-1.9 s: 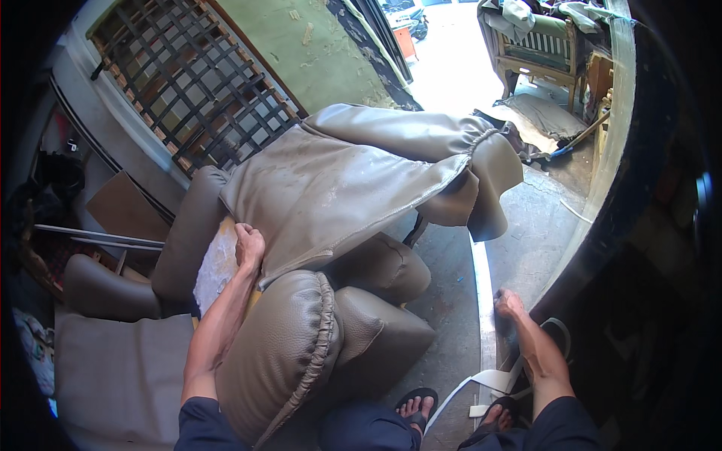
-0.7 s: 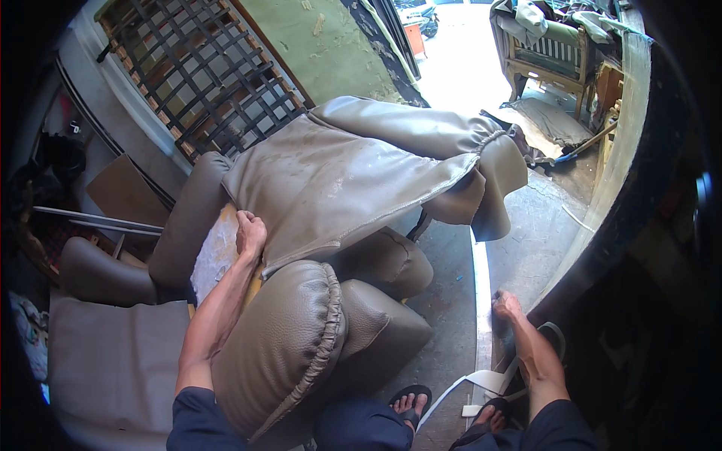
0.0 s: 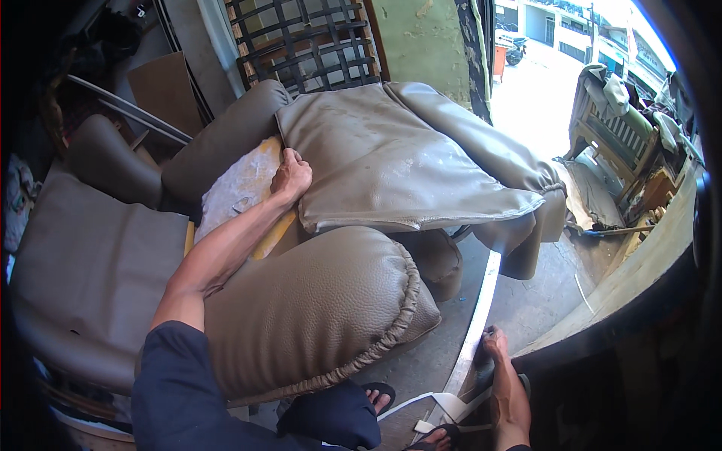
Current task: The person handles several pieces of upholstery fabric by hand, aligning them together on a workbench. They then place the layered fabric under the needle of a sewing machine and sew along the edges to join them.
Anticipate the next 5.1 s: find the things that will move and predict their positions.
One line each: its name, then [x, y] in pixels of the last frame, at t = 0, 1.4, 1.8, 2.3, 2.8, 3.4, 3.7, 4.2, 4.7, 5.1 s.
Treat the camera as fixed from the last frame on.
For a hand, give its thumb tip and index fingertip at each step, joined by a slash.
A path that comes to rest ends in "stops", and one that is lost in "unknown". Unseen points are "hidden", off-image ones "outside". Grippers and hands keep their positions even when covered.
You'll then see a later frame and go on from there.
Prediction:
taupe upholstery panel with white backing: [384, 163] [377, 133] hidden hidden hidden hidden hidden [669, 289] hidden [692, 281]
left hand: [300, 163]/[295, 159] [331, 36]/[327, 39] unknown
right hand: [484, 333]/[486, 331] outside unknown

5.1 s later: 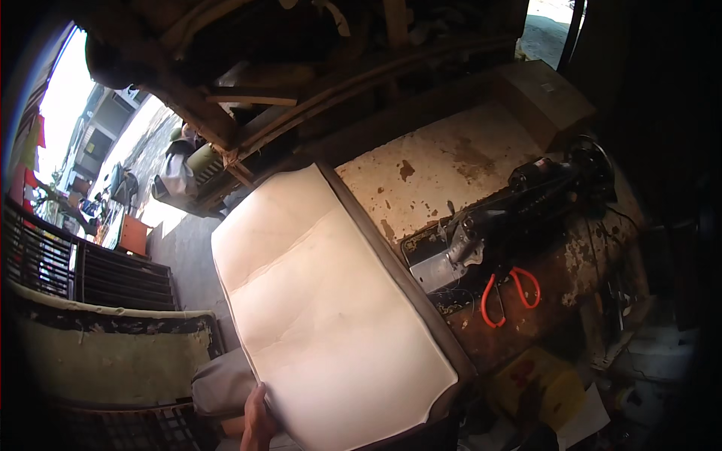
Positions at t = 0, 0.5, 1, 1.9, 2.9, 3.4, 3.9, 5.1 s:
taupe upholstery panel with white backing: [327, 310] [309, 310] [306, 314] [305, 294] [354, 369] [349, 376] [323, 350] [343, 357]
second taupe upholstery panel with white backing: [397, 271] [397, 271] [397, 271] hidden [363, 382] [369, 419] [336, 366] [351, 380]
left hand: [261, 390]/[272, 384] [258, 394]/[261, 382] [264, 395]/[263, 386] [281, 391]/[268, 381] [338, 425]/[324, 412] outside/[308, 440] [275, 402]/[265, 393] [306, 428]/[307, 428]
right hand: [515, 399]/[536, 387] [547, 373]/[568, 363] [539, 354]/[559, 343] [416, 302]/[419, 287] [491, 337]/[482, 327] [485, 282]/[484, 261] [409, 322]/[416, 292] [440, 333]/[441, 310]

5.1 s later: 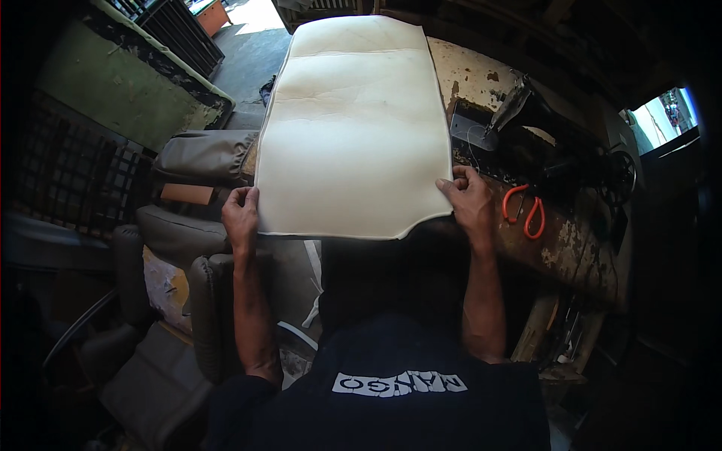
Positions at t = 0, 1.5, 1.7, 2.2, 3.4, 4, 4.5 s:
taupe upholstery panel with white backing: [355, 135] [341, 146] [347, 141] [358, 154] [365, 142] [370, 136] [372, 132]
second taupe upholstery panel with white backing: [355, 138] [337, 135] [348, 134] [357, 150] [366, 139] [371, 135] [372, 132]
left hand: [254, 187]/[252, 192] [238, 161]/[250, 152] [266, 197]/[273, 195] [317, 256]/[305, 241] [412, 77]/[408, 64] [416, 76]/[418, 76] [427, 81]/[421, 79]
right hand: [441, 182]/[452, 173] [456, 152]/[448, 140] [405, 229]/[395, 216] [443, 227]/[422, 211] [432, 192]/[445, 194] [438, 201]/[445, 208] [436, 202]/[442, 209]

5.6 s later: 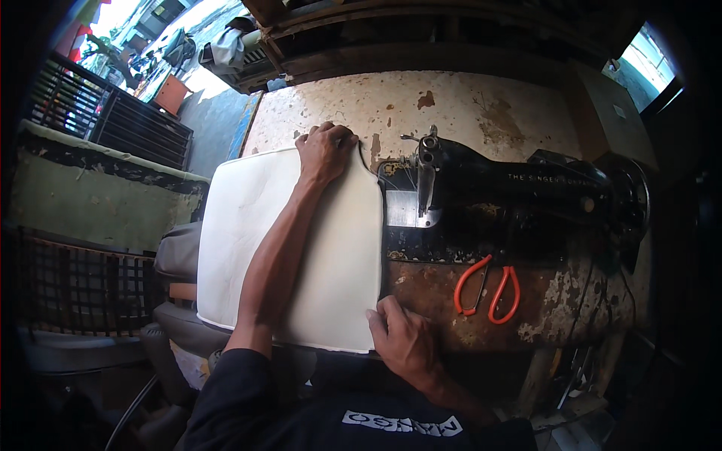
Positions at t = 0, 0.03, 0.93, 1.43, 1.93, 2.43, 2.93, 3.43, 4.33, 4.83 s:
taupe upholstery panel with white backing: [293, 248] [293, 248] [295, 249] [290, 252] [290, 303] [310, 302] [314, 300] [317, 298] stops
second taupe upholstery panel with white backing: [293, 248] [293, 248] [295, 249] [290, 250] [290, 303] [310, 302] [314, 300] [317, 298] stops
left hand: [353, 139]/[348, 136] [354, 139]/[348, 137] [358, 154]/[354, 146] [365, 164]/[355, 140] [390, 235]/[381, 201] [431, 244]/[422, 208] [427, 251]/[422, 209] [427, 259]/[414, 211] [406, 209]/[396, 201] [404, 206]/[396, 198]
right hand: [372, 314]/[384, 315] [372, 314]/[384, 315] [370, 314]/[384, 315] [365, 271]/[391, 245] [373, 345]/[391, 346] [414, 352]/[428, 351] [420, 355]/[433, 353] [438, 157]/[434, 134] [421, 227]/[430, 222] [434, 168]/[435, 149]

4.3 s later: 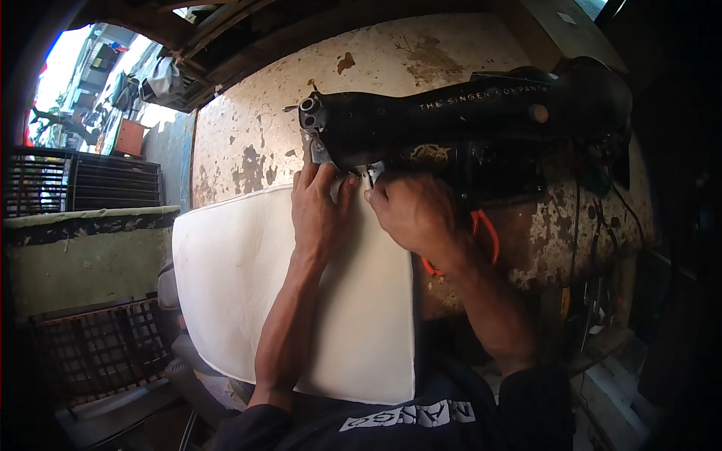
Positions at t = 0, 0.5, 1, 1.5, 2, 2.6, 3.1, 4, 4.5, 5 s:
left hand: [353, 178]/[341, 173] [351, 176]/[341, 170] [343, 179]/[336, 174] [344, 176]/[338, 161] [346, 175]/[339, 159] [347, 231]/[364, 188] [359, 233]/[369, 183] unknown
right hand: [372, 193]/[382, 184] [368, 127]/[365, 108] [376, 227]/[382, 214] [384, 217]/[380, 203] [387, 216]/[378, 201] [385, 224]/[377, 206] [348, 97]/[331, 99] [580, 30]/[591, 47] [634, 111]/[626, 92] [397, 270]/[391, 244]

